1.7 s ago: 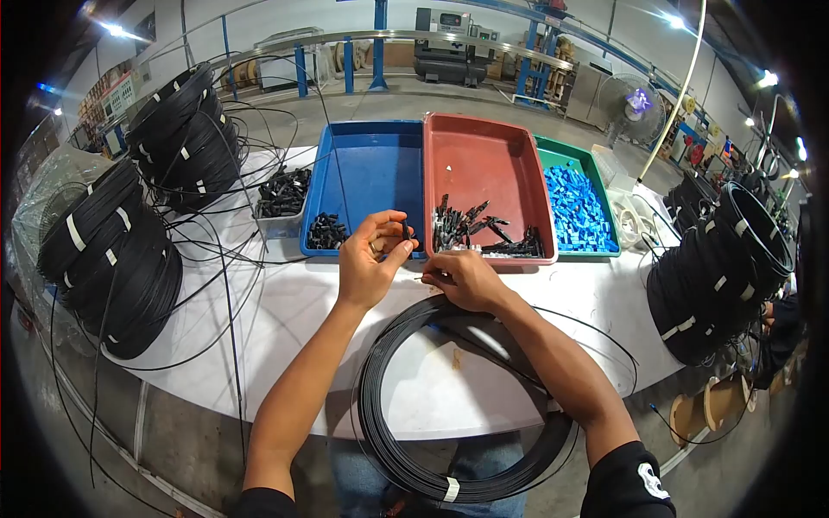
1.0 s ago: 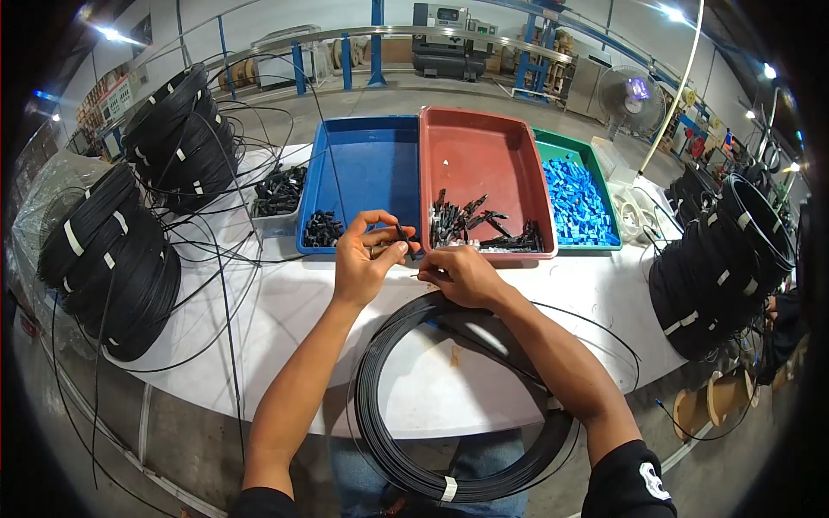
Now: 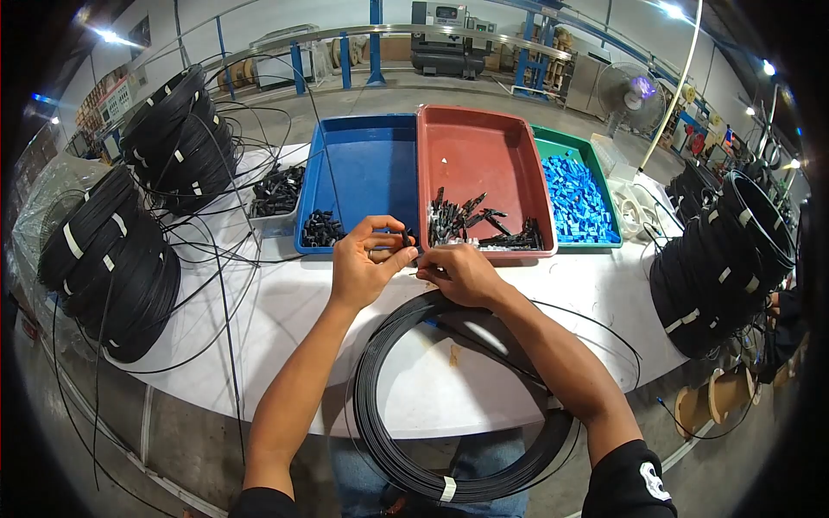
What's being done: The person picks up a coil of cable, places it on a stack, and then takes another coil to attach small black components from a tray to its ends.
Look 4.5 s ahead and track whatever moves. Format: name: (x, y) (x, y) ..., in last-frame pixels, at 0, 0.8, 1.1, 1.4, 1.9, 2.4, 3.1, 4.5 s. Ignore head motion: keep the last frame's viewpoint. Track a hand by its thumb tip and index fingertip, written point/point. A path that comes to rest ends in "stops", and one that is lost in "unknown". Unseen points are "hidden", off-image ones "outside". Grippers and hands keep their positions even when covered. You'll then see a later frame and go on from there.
small black connector: (405, 240) (398, 248) (408, 255) (416, 259) (421, 259) (422, 260) (426, 266) (427, 271)
left hand: (411, 250)/(399, 226) (402, 250)/(397, 238) (411, 261)/(409, 245) (414, 265)/(417, 250) (416, 268)/(422, 250) (415, 268)/(423, 252) (422, 273)/(426, 260) (426, 276)/(429, 263)
right hand: (422, 276)/(426, 270) (439, 258)/(438, 251) (445, 257)/(441, 248) (445, 259)/(442, 250) (444, 260)/(442, 256) (447, 259)/(445, 254) (444, 261)/(444, 255) (457, 270)/(450, 268)

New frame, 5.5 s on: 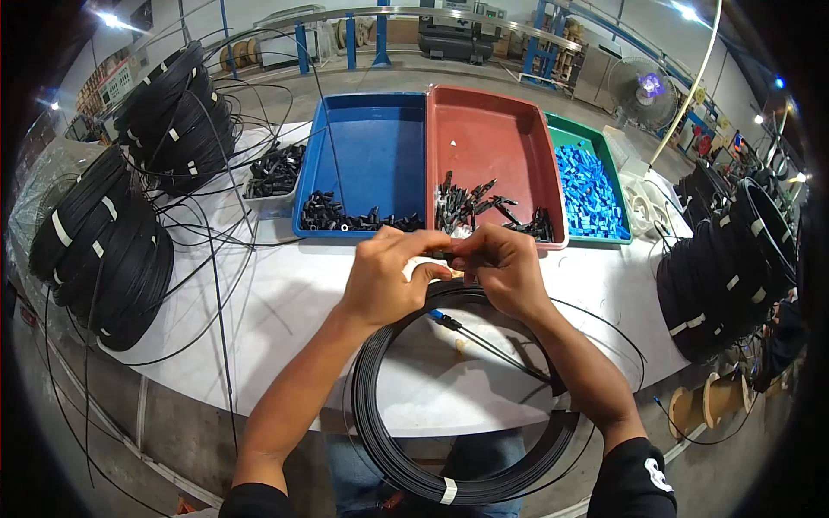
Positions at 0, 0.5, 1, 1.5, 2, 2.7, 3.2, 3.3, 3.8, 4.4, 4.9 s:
small black connector: (443, 256) (428, 255) (437, 255) (432, 280) (432, 279) (441, 269) (440, 280) (443, 283) (441, 283) (438, 283) (432, 283)
left hand: (440, 260)/(447, 245) (425, 262)/(423, 250) (424, 250)/(424, 245) (412, 289)/(405, 309) (415, 289)/(407, 300) (422, 287)/(411, 290) (428, 303)/(413, 296) (425, 297)/(409, 293) (432, 302)/(413, 303) (430, 297)/(414, 301) (420, 296)/(404, 305)
right hand: (460, 258)/(458, 254) (468, 259)/(462, 257) (473, 262)/(463, 258) (448, 294)/(451, 285) (453, 288)/(448, 273) (454, 269)/(454, 256) (455, 277)/(447, 271) (454, 278)/(448, 274) (457, 283)/(455, 268) (460, 283)/(454, 271) (456, 299)/(443, 276)

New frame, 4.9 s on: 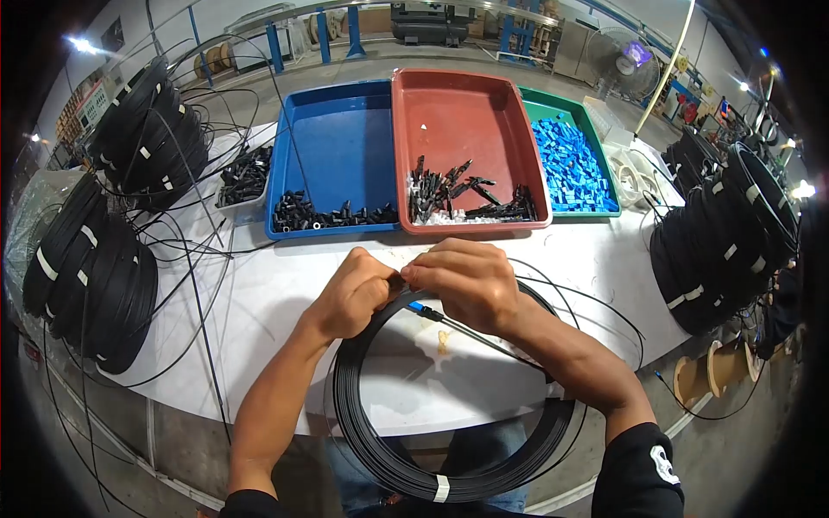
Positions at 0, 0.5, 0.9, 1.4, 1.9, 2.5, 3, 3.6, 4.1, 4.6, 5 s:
small black connector: (400, 277) hidden hidden hidden hidden hidden hidden (470, 211) stops
left hand: (389, 292)/(375, 302) (387, 297)/(378, 305) (422, 223)/(426, 227) (459, 217)/(461, 209) (448, 218)/(452, 210) (457, 210)/(461, 204) (446, 187)/(442, 179) (454, 217)/(449, 206) (455, 219)/(451, 213) (454, 221)/(454, 215) (438, 213)/(446, 212)
right hand: (429, 291)/(410, 270) (427, 294)/(402, 284) (523, 206)/(511, 192) (518, 218)/(508, 201) (515, 218)/(509, 200) (519, 214)/(510, 198) (501, 223)/(491, 206) (490, 218)/(484, 209) (496, 225)/(482, 215) (498, 228)/(482, 217) (490, 222)/(484, 208)

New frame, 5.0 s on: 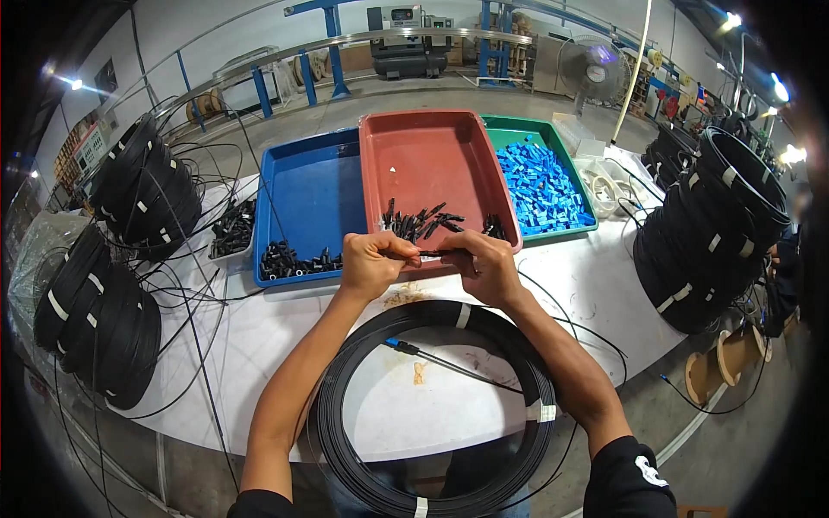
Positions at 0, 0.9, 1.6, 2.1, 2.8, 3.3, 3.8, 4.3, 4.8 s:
small black connector: (431, 254) (431, 260) hidden hidden (427, 285) (425, 273) (422, 261) (414, 271) (424, 273)
small blue connector housing: hidden hidden hidden hidden (471, 172) (357, 264) (392, 263) (393, 283) (394, 278)
left hand: (404, 253)/(410, 251) (413, 256)/(418, 251) (479, 200)/(483, 195) (533, 165)/(535, 160) (469, 176)/(471, 161) (363, 274)/(358, 259) (400, 273)/(395, 257) (403, 287)/(396, 279) (398, 282)/(394, 270)
right hand: (451, 256)/(441, 245) (449, 266)/(442, 251) (449, 289)/(434, 281) (447, 293)/(436, 279) (439, 291)/(437, 280) (447, 275)/(436, 264) (442, 271)/(434, 265) (448, 289)/(424, 276) (442, 280)/(449, 263)

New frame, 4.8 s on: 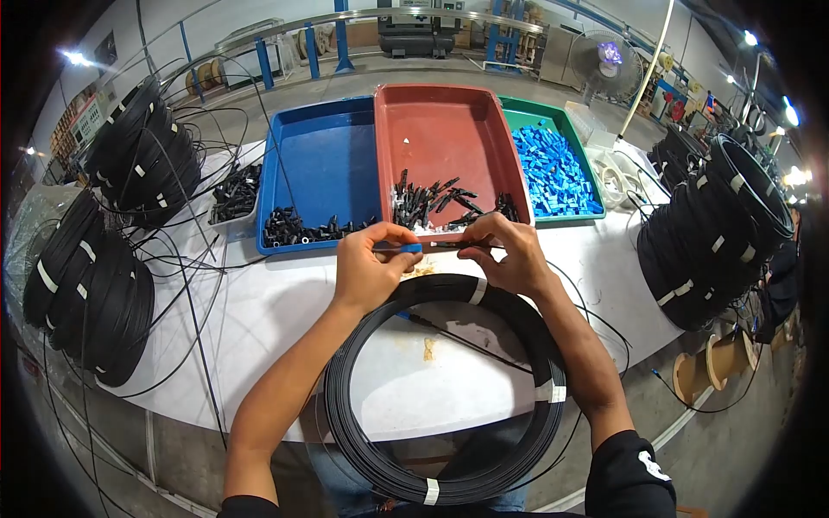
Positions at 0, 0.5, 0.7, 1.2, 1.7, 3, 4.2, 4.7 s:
black cable coil with white tape: (444, 388) (444, 388) (444, 388) (444, 388) (444, 388) (444, 388) (503, 386) (748, 299)
small black connector: (444, 245) (445, 252) (444, 255) (446, 260) (449, 260) (479, 260) hidden hidden
small blue connector housing: (411, 249) (417, 255) (420, 257) (426, 262) (430, 266) (462, 260) hidden hidden
left hand: (414, 252)/(411, 240) (423, 263)/(420, 250) (425, 265)/(421, 254) (425, 269)/(428, 253) (433, 277)/(432, 253) (339, 335)/(329, 274) (449, 464)/(471, 468) (399, 473)/(426, 482)
right hand: (462, 253)/(471, 235) (460, 256)/(471, 242) (457, 260)/(469, 242) (462, 265)/(468, 254) (467, 258)/(461, 255) (485, 287)/(470, 248) (562, 517)/(619, 514) unknown

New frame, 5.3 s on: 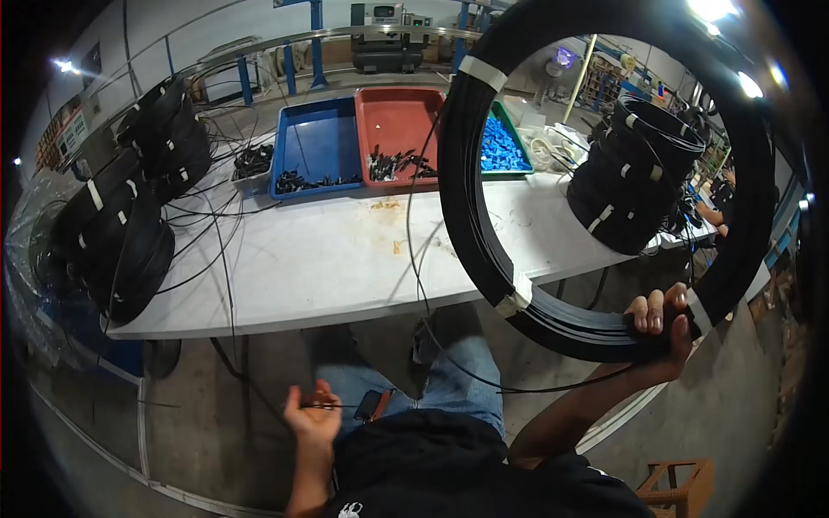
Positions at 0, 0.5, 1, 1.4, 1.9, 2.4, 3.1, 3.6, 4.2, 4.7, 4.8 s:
black cable coil with white tape: (606, 179) (550, 216) (512, 267) (496, 279) (479, 284) (452, 300) (448, 303) (451, 298) (451, 298) (481, 297) (496, 275)
small black connector: hidden (478, 206) (485, 187) (489, 176) (488, 186) (492, 189) hidden hidden hidden hidden hidden
small blue connector housing: hidden (489, 202) (494, 184) (497, 173) (497, 185) (502, 189) hidden hidden hidden hidden hidden
left hand: (293, 386)/(308, 387) (239, 395)/(218, 398) (385, 320)/(406, 321) (444, 289)/(462, 293) (338, 342)/(422, 314) (405, 325)/(393, 317) (410, 327)/(390, 317) (407, 319)/(369, 308) (411, 334)/(360, 299) (431, 271)/(409, 231) (446, 233)/(427, 197)
right hand: (686, 322)/(684, 305) (613, 309)/(616, 296) (559, 303)/(555, 311) (536, 319)/(530, 313) (501, 320)/(472, 317) (415, 381)/(392, 369) (483, 246)/(474, 206) (505, 257)/(513, 218) (508, 261)/(518, 230) (551, 294)/(573, 262) (574, 269)/(594, 240)

